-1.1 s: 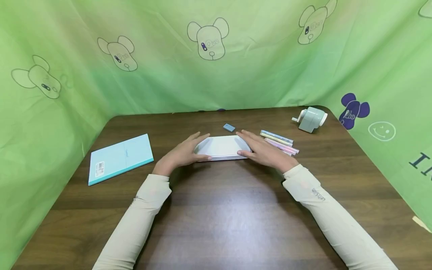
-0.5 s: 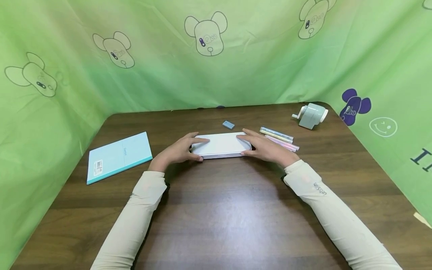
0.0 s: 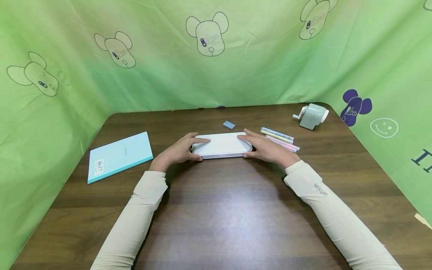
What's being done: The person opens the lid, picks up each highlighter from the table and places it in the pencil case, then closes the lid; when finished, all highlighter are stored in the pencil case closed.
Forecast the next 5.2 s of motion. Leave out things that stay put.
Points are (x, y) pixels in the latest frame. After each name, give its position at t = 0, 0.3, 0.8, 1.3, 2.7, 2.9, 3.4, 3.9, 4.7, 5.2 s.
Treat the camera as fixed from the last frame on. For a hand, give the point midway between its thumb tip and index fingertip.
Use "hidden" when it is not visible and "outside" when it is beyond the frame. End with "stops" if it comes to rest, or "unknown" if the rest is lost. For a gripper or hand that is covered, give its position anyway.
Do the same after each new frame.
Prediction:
left hand: (208, 150) (208, 150) (208, 151) (207, 151) (197, 136) stops
right hand: (245, 146) (245, 146) (245, 145) (246, 145) (251, 125) (251, 121) (249, 116) (250, 120) (301, 128) (295, 135)

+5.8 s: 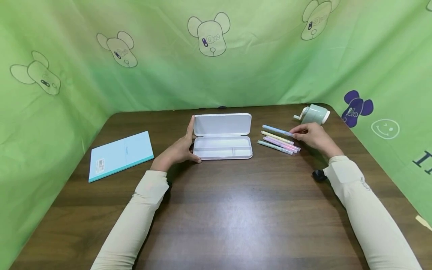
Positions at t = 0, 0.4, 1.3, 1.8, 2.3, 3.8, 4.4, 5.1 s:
blue highlighter: (277, 130) (264, 131) (214, 139) (212, 142) stops
yellow highlighter: (277, 138) (277, 138) (277, 138) (277, 138) (277, 138) (276, 133) (245, 134) (214, 143)
right hand: (296, 135) (283, 134) (234, 139) (230, 136) (268, 131) (296, 137) (264, 136) (231, 139)

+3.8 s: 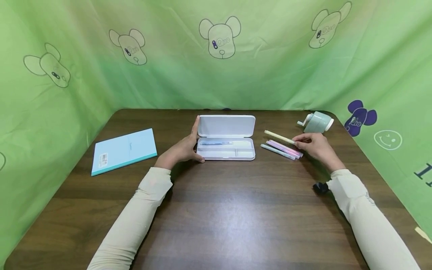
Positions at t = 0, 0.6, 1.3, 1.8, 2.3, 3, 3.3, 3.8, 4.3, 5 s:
yellow highlighter: (280, 137) (249, 137) (218, 144) stops
pink highlighter: (286, 148) (286, 148) (286, 148) (286, 148) (286, 148) (286, 148) (284, 149) (285, 144) (262, 140) (223, 140)
right hand: (299, 142) (268, 140) (235, 141) (255, 135) (301, 139) (305, 153) (303, 154) (303, 149) (279, 143) (242, 142)

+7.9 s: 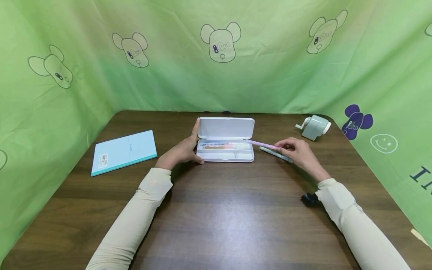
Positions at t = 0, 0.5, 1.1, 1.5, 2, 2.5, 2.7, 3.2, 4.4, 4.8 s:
purple highlighter: (264, 145) (232, 144) (220, 146) (219, 145) (219, 145) (219, 145) (219, 145) (219, 145) hidden hidden
mint green highlighter: (276, 154) (276, 154) (276, 154) (276, 154) (276, 154) (276, 154) (275, 154) (278, 150) (216, 141) (216, 143)
right hand: (281, 148) (250, 145) (236, 145) (248, 142) (289, 148) (295, 158) (295, 159) (296, 156) (234, 144) (234, 144)

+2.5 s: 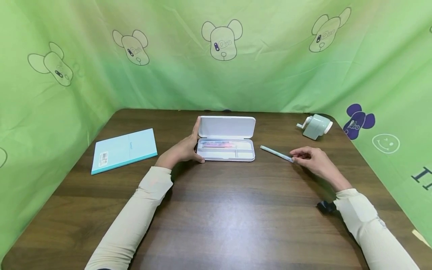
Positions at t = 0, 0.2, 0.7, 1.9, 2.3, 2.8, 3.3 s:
mint green highlighter: (277, 154) (277, 154) (279, 150) (216, 140) (217, 142) stops
right hand: (296, 157) (295, 159) (297, 155) (235, 143) (235, 143) (257, 131) (260, 125)

